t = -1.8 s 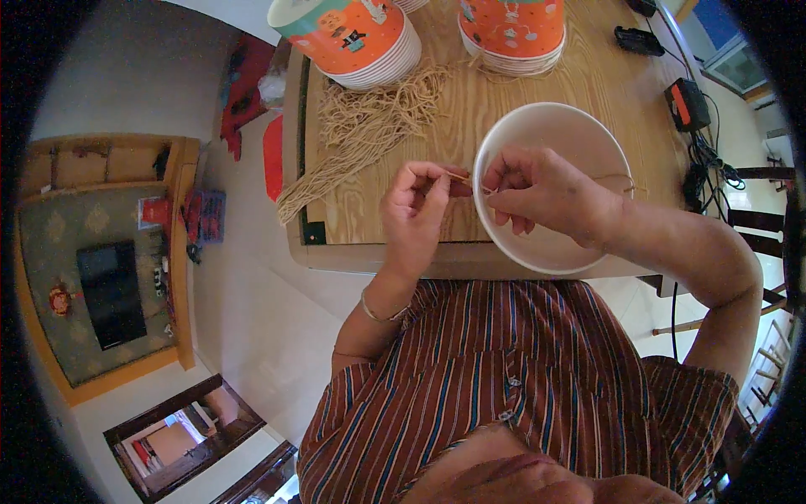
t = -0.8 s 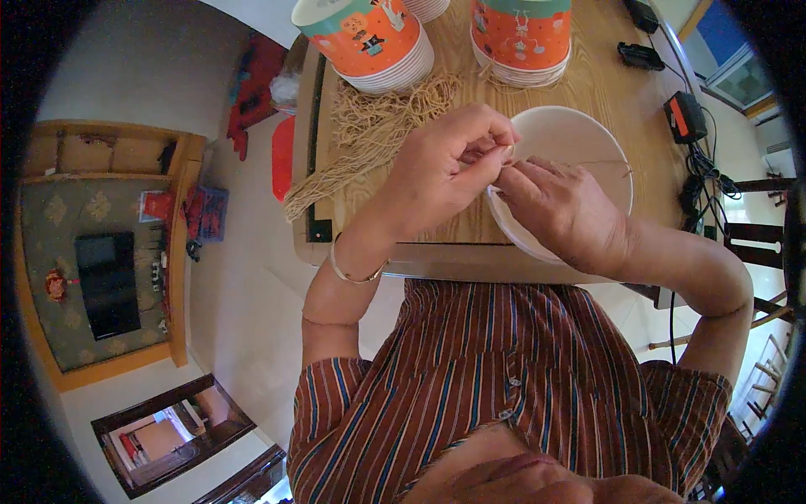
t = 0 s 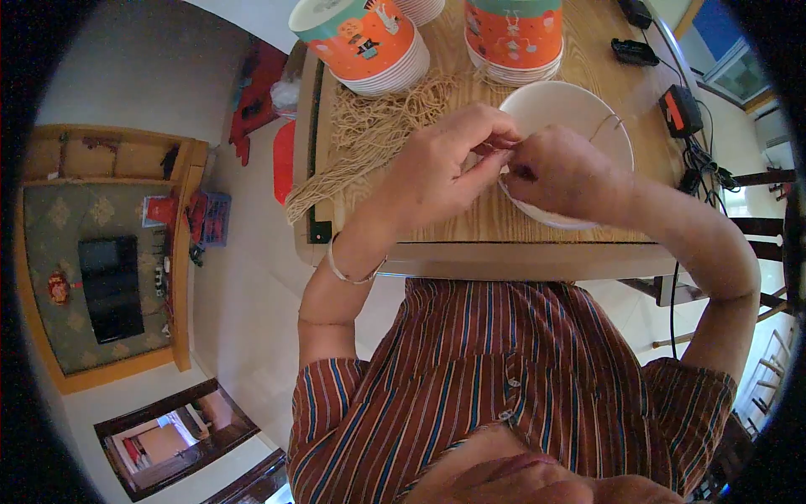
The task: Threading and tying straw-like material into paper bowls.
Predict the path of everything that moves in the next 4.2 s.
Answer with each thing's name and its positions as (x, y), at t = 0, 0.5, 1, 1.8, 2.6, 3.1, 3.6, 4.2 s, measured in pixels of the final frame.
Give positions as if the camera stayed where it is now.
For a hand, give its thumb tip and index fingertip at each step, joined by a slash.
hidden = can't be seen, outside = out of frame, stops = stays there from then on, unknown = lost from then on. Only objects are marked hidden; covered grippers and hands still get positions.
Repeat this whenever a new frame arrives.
tan paper twine strand: (509, 156) (514, 176) (522, 189) (605, 126) (505, 179) (503, 164) (488, 177) (493, 176)
left hand: (503, 159)/(508, 143) (490, 204)/(505, 193) (495, 209)/(515, 206) (494, 210)/(505, 198) (486, 183)/(485, 176) (493, 182)/(491, 172) (477, 177)/(477, 171) (485, 176)/(483, 170)
right hand: (517, 179)/(525, 174) (508, 164)/(516, 187) (506, 170)/(526, 191) (506, 167)/(526, 190) (504, 170)/(506, 183) (500, 179)/(501, 183) (499, 178)/(498, 179) (504, 182)/(502, 170)

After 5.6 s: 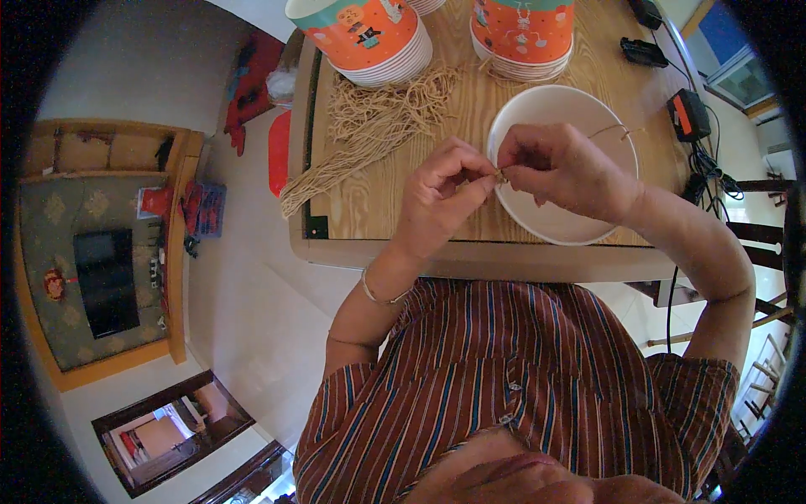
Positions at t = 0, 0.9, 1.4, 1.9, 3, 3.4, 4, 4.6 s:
right hand: (513, 182)/(511, 176) (530, 198)/(509, 172) (521, 196)/(507, 172) (515, 183)/(517, 180) (517, 192)/(512, 173) (518, 186)/(519, 174) (511, 174)/(521, 191) (524, 193)/(509, 169)

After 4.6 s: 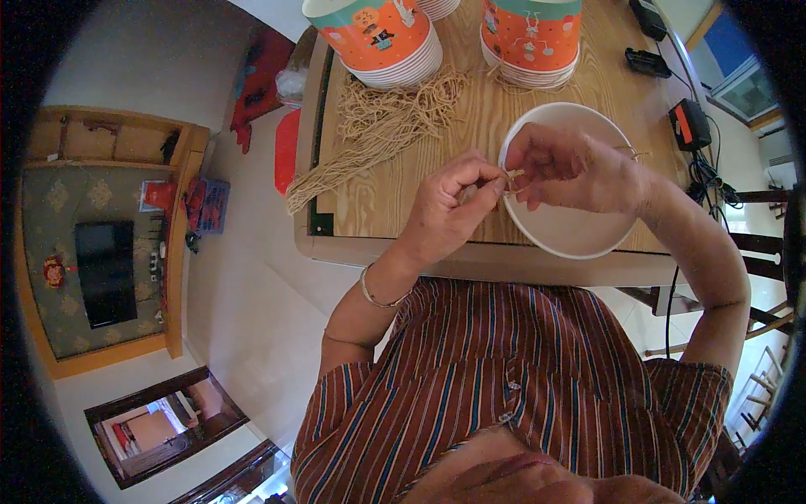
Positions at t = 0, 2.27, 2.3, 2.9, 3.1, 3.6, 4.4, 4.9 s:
white paper bowl: (569, 180) (574, 180) (574, 180) (571, 182) (565, 165) (562, 157) stops
tan paper twine strand: (513, 176) (502, 194) (503, 194) (609, 147) (579, 158) (504, 186) (590, 114) (590, 113)
left hand: (498, 189)/(500, 186) (498, 205)/(493, 195) (497, 204)/(492, 195) (504, 213)/(496, 209) (503, 210)/(497, 203) (500, 202)/(494, 190) (499, 205)/(498, 193) (503, 195)/(497, 184)
right hand: (528, 194)/(514, 171) (509, 190)/(520, 182) (509, 190)/(521, 181) (506, 198)/(511, 184) (502, 199)/(508, 185) (507, 174)/(518, 163) (498, 190)/(513, 177) (500, 188)/(502, 172)

